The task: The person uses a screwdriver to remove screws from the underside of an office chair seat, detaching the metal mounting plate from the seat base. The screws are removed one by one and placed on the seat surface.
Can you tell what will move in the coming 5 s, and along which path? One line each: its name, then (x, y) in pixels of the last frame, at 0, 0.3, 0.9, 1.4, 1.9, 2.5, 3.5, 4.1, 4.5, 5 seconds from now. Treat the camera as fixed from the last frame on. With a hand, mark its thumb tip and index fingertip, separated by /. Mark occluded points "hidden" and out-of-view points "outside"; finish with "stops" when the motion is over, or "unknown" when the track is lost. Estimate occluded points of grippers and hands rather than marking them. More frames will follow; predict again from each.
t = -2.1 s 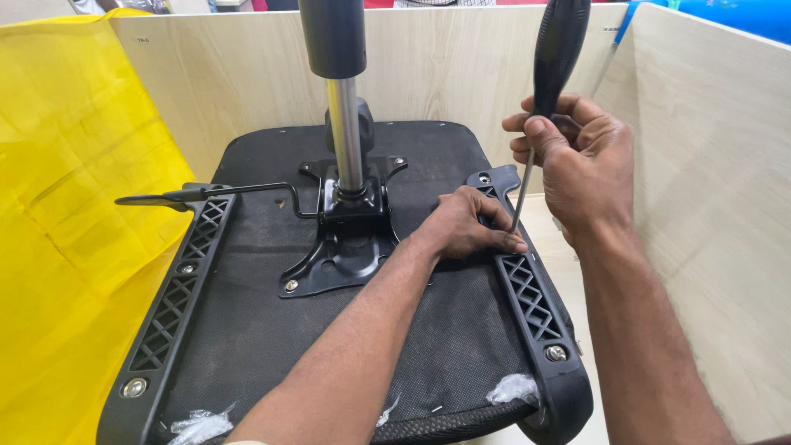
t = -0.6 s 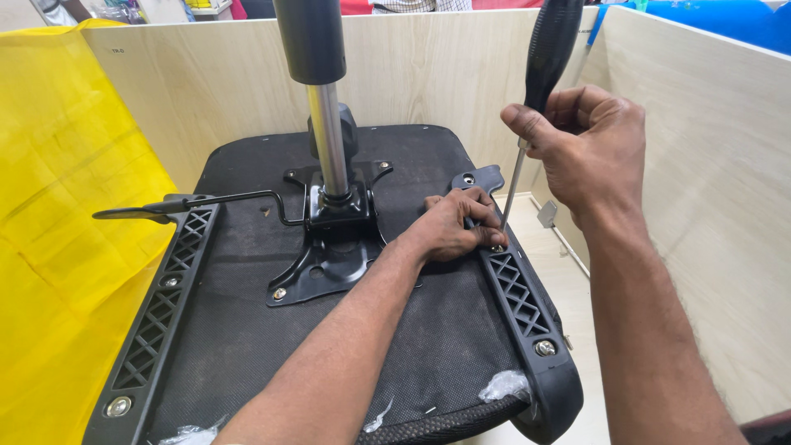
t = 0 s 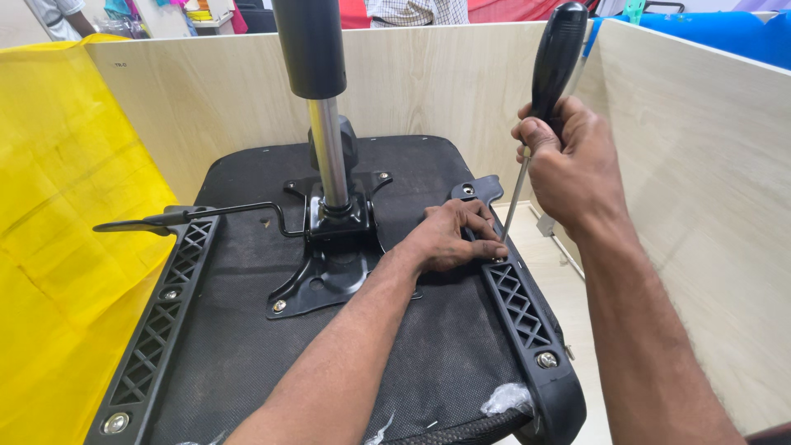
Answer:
black-handled screwdriver: (541, 111) (535, 116) (535, 110) (540, 113) (524, 107) (541, 111) (550, 115) (559, 115) (538, 108) (541, 112)
right hand: (524, 122)/(518, 119) (507, 136)/(522, 133) (510, 128)/(512, 120) (541, 82)/(517, 145) (515, 91)/(503, 84) (605, 72)/(538, 128) (559, 79)/(533, 94) (537, 61)/(534, 117) (508, 72)/(507, 117) (509, 73)/(516, 117)

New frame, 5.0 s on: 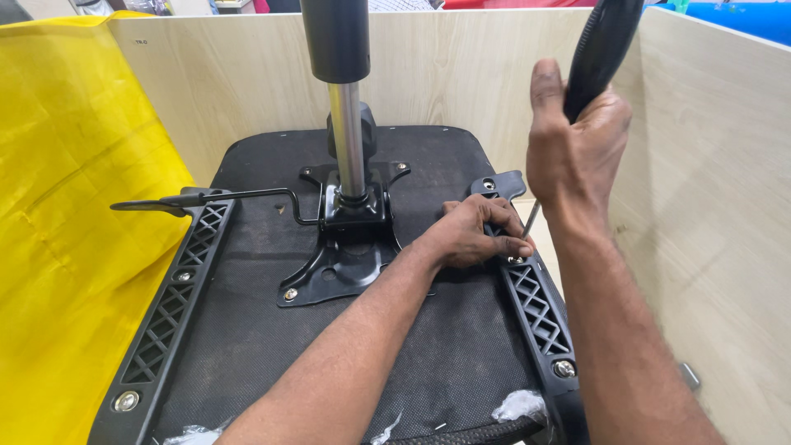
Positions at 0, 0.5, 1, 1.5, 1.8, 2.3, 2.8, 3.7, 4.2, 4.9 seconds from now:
black-handled screwdriver: (576, 105) (560, 109) (576, 107) (563, 110) (565, 113) (562, 116) (567, 115) (567, 108) (553, 109) (575, 110)
left hand: (532, 255)/(530, 247) (529, 260)/(517, 252) (531, 266)/(524, 253) (532, 265)/(506, 250) (531, 268)/(507, 252) (529, 270)/(501, 255) (537, 272)/(506, 259) (532, 269)/(509, 260) (524, 262)/(511, 254) (533, 265)/(523, 256)
right hand: (543, 62)/(548, 110) (533, 76)/(545, 79) (547, 54)/(548, 126) (544, 86)/(536, 94) (534, 72)/(540, 143) (537, 97)/(535, 97) (516, 83)/(535, 144) (523, 64)/(536, 126) (533, 74)/(551, 62) (549, 52)/(548, 102)

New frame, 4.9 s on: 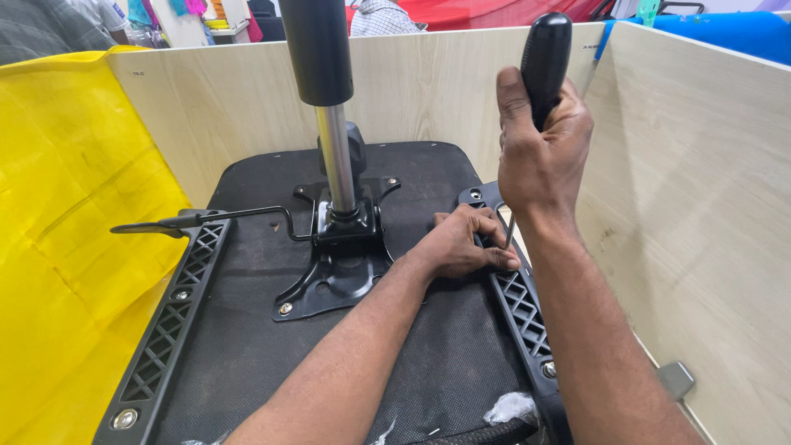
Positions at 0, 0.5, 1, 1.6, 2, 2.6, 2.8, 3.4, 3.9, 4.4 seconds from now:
black-handled screwdriver: (535, 121) (547, 121) (506, 125) (532, 121) (524, 121) (530, 122) (533, 121) (507, 122) (496, 125) (505, 122)
left hand: (517, 268)/(507, 260) (517, 266)/(513, 255) (513, 267)/(489, 260) (514, 248)/(510, 251) (505, 247)/(507, 254) (510, 254)/(510, 252) (509, 255)/(507, 252) (516, 266)/(493, 257) (512, 270)/(492, 263) (512, 251)/(520, 240)
right hand: (506, 70)/(511, 114) (528, 96)/(521, 121) (519, 95)/(492, 110) (543, 92)/(518, 106) (490, 130)/(516, 143) (484, 125)/(523, 140) (487, 124)/(526, 142) (489, 125)/(509, 128) (464, 144)/(488, 140) (486, 142)/(500, 137)

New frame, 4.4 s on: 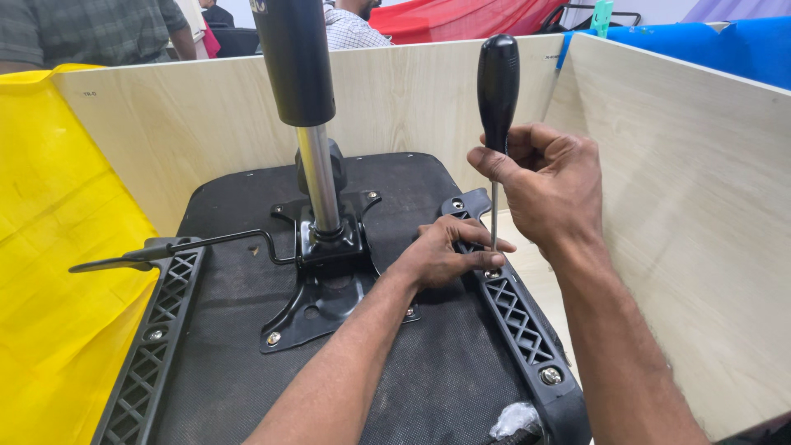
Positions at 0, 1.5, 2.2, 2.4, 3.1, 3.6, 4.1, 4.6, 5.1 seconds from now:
black-handled screwdriver: (496, 138) (521, 148) (502, 149) (509, 146) (515, 140) (535, 133) (537, 131) (546, 137) (550, 135)
right hand: (477, 158)/(490, 153) (498, 161)/(518, 161) (486, 171)/(506, 161) (496, 162)/(505, 152) (497, 158)/(513, 153) (536, 140)/(516, 126) (540, 139)/(519, 116) (525, 140)/(523, 135) (545, 143)/(569, 71)

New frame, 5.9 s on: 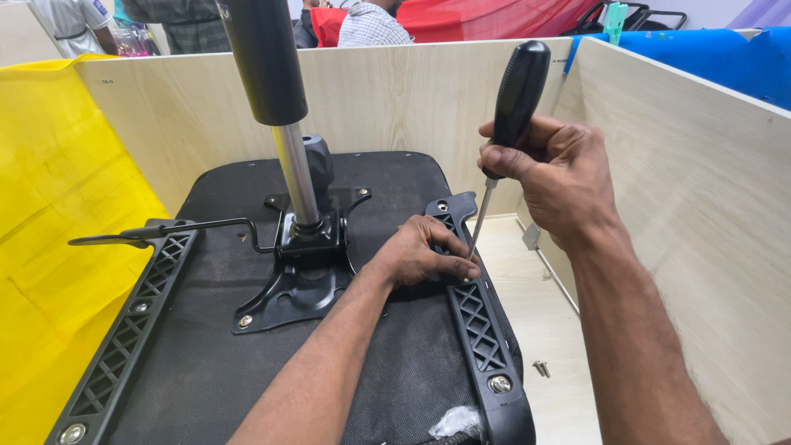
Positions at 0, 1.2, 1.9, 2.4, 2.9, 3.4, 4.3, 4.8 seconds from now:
black-handled screwdriver: (504, 141) (485, 135) (484, 137) (485, 136) (478, 137) (469, 137) (484, 139) (480, 139)
left hand: (473, 277)/(473, 260) (472, 276)/(465, 261) (472, 279)/(457, 263) (474, 278)/(460, 261) (471, 276)/(471, 260) (472, 278)/(469, 262) (469, 280)/(466, 265) (471, 279)/(462, 262)
right hand: (486, 153)/(487, 133) (467, 118)/(472, 109) (462, 115)/(468, 114) (450, 106)/(465, 111) (452, 98)/(463, 115) (442, 105)/(450, 114) (456, 82)/(464, 123) (457, 98)/(474, 102)

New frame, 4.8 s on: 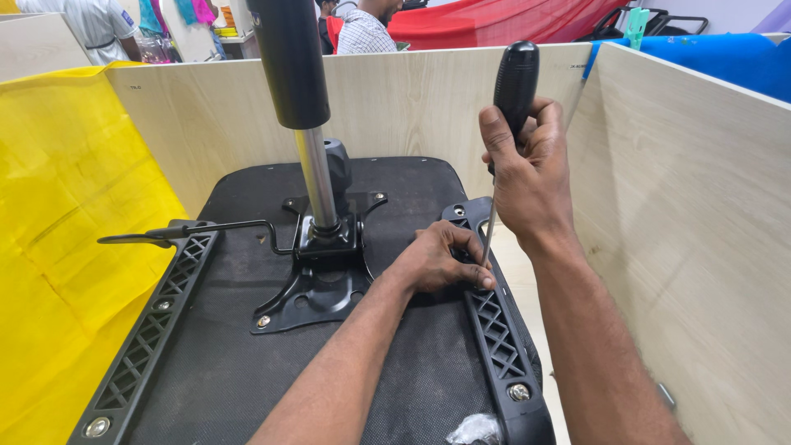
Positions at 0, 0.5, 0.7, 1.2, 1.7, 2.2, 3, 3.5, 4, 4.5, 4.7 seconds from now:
black-handled screwdriver: (507, 146) (500, 143) (509, 134) (497, 127) (438, 137) (393, 184) (382, 193) (390, 185) (395, 189) (391, 187) (394, 182)
left hand: (493, 286)/(482, 269) (495, 286)/(484, 268) (496, 276)/(489, 262) (477, 268)/(473, 255) (425, 288)/(422, 278) (411, 315)/(404, 307) (405, 309)/(409, 307) (396, 299)/(404, 301) (397, 301)/(404, 303) (405, 307)/(405, 302) (405, 308)/(403, 302)
right hand: (485, 105)/(501, 109) (474, 133)/(494, 119) (483, 116)/(499, 109) (475, 111)/(489, 105) (427, 123)/(423, 104) (391, 156)/(364, 135) (380, 160)/(367, 166) (385, 150)/(380, 150) (411, 133)/(382, 145) (375, 131)/(380, 155) (359, 170)/(389, 141)

